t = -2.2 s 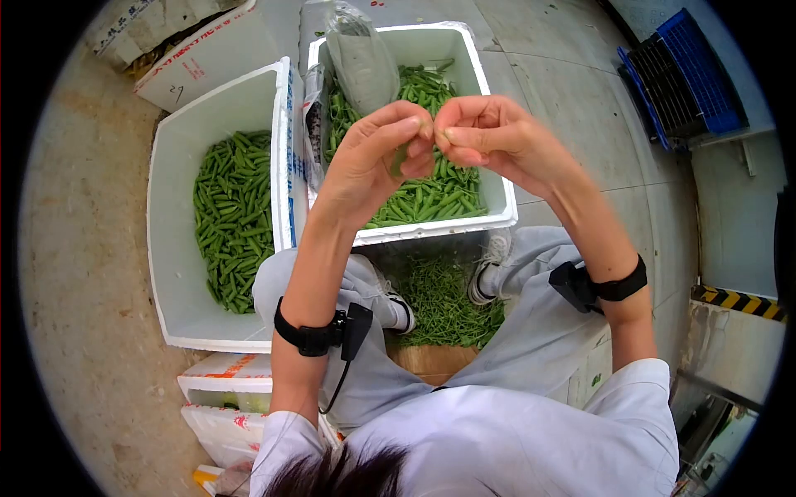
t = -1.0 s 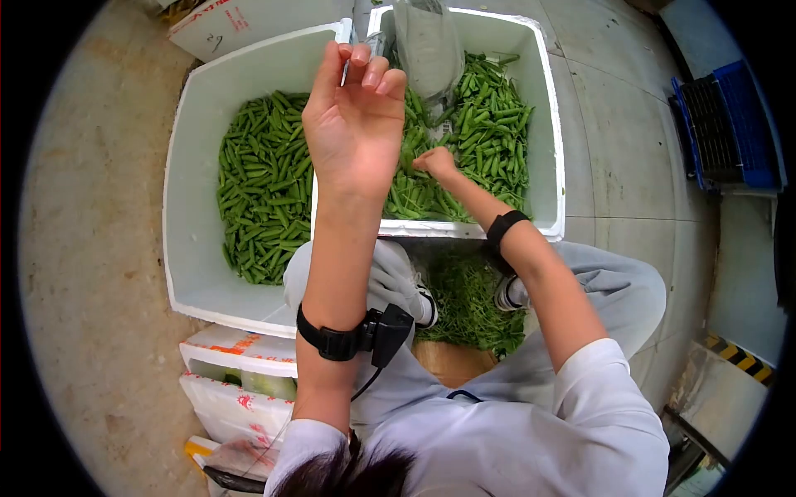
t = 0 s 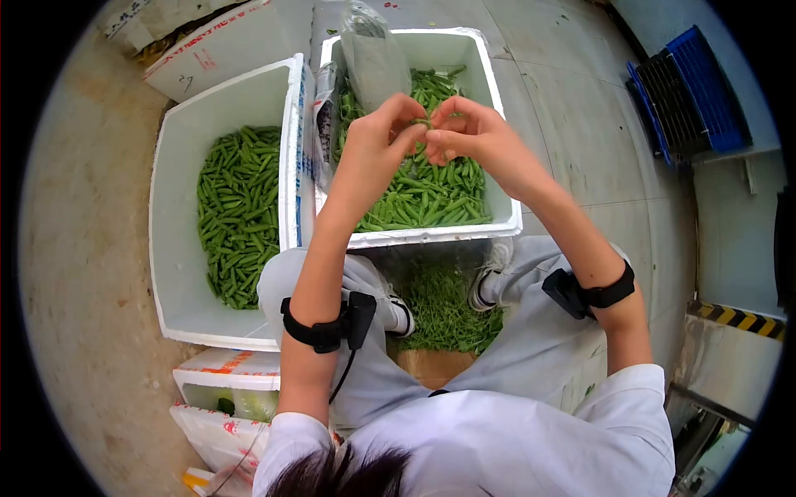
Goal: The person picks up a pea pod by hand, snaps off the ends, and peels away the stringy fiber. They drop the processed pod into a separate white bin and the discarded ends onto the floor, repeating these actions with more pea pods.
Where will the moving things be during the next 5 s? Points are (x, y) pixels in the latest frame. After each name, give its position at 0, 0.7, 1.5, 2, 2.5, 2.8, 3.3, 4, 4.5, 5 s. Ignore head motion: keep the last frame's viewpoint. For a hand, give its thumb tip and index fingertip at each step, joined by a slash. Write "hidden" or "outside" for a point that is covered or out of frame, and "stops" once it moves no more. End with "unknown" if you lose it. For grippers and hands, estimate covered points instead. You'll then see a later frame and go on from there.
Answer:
green pea pod: (420, 124) (426, 147) hidden hidden hidden hidden hidden hidden hidden hidden
green pea pod: hidden hidden hidden hidden (376, 159) (387, 149) (410, 119) (410, 140) (228, 121) hidden
left hand: (424, 126)/(418, 115) (432, 142)/(425, 138) (231, 89)/(250, 78) (261, 89)/(272, 96) (287, 82)/(300, 84) (398, 105)/(389, 95) (421, 119)/(413, 105) (421, 131)/(421, 133) (196, 118)/(225, 76) (248, 91)/(264, 79)
right hand: (434, 129)/(435, 127) (441, 146)/(441, 143) (428, 280)/(418, 274) (390, 183)/(384, 175) (383, 146)/(379, 138) (412, 110)/(410, 104) (433, 115)/(435, 115) (433, 136)/(433, 147) (416, 174)/(409, 182) (393, 207)/(385, 205)

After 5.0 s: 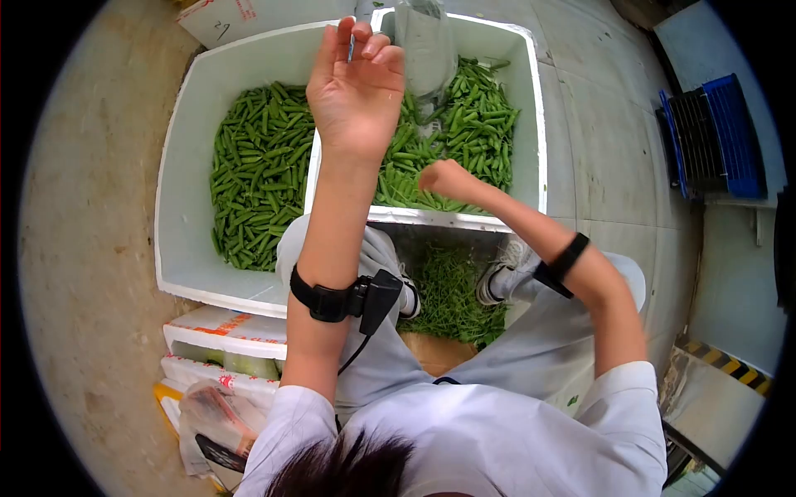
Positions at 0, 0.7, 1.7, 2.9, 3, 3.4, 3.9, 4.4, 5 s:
green pea pod: hidden (415, 140) (500, 119) (414, 75) hidden hidden hidden hidden hidden
green pea pod: hidden hidden hidden hidden hidden hidden hidden (425, 136) (456, 124)
left hand: (324, 32)/(346, 22) (369, 30)/(379, 28) (504, 122)/(495, 126) (371, 47)/(387, 49) (256, 55)/(283, 34) (310, 40)/(324, 29) (319, 42)/(327, 39) (393, 41)/(406, 43) (482, 98)/(480, 100)
right hand: (427, 186)/(419, 183) (416, 124)/(416, 126) (515, 115)/(515, 103) (507, 103)/(495, 116) (477, 125)/(467, 135) (433, 270)/(425, 263) (408, 173)/(412, 173) (458, 125)/(453, 127) (519, 80)/(514, 78)

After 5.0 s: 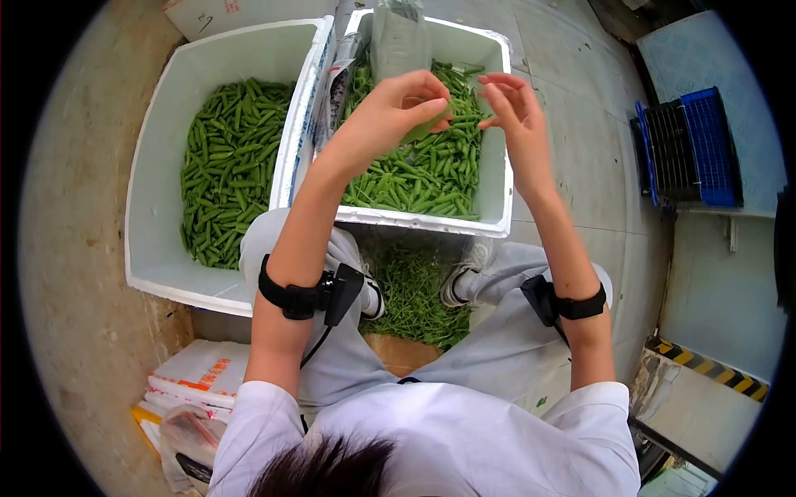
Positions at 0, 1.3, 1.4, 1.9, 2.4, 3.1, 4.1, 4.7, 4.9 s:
green pea pod: hidden hidden hidden hidden (401, 143) (415, 119) (441, 120) (285, 49) hidden
green pea pod: hidden hidden hidden hidden hidden (439, 154) (500, 175) (496, 178) (492, 162)
left hand: (450, 102)/(448, 104) (266, 36)/(298, 16) (298, 34)/(315, 32) (305, 32)/(313, 41) (328, 31)/(336, 42) (424, 83)/(416, 77) (444, 106)/(434, 126) (262, 34)/(290, 8) (294, 25)/(351, 11)
right hand: (489, 85)/(484, 83) (402, 257)/(395, 250) (389, 218)/(383, 213) (388, 191)/(387, 190) (419, 135)/(422, 136) (451, 84)/(443, 83) (451, 112)/(459, 130) (484, 72)/(478, 93) (504, 57)/(493, 71)

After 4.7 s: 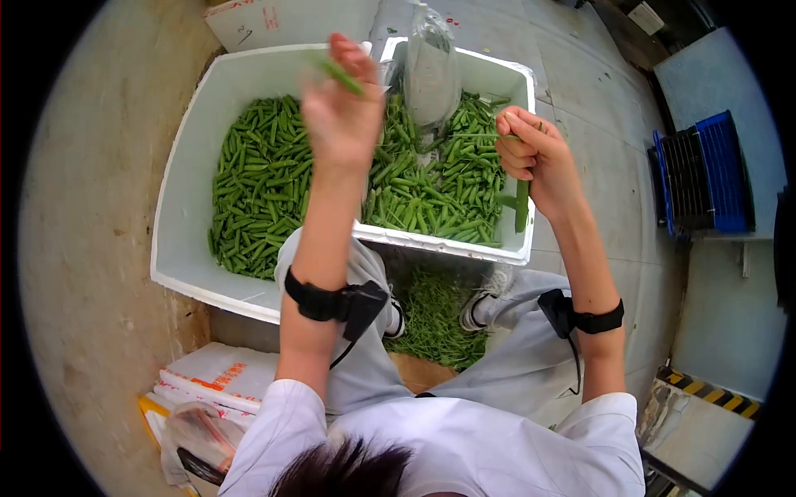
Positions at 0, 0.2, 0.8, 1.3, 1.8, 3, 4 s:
green pea pod: (521, 205) (518, 191) (500, 180) (485, 157) (492, 157) (478, 134) (409, 115)
left hand: (320, 59)/(348, 39) (352, 56)/(400, 47) (512, 159)/(509, 165) (503, 141)/(503, 152) (502, 145)/(502, 162) (480, 125)/(480, 137) (379, 91)/(406, 104)
right hand: (514, 111)/(508, 130) (531, 97)/(521, 110) (520, 101)/(506, 107) (542, 104)/(539, 94) (512, 148)/(511, 153) (498, 129)/(500, 136) (597, 78)/(590, 100)

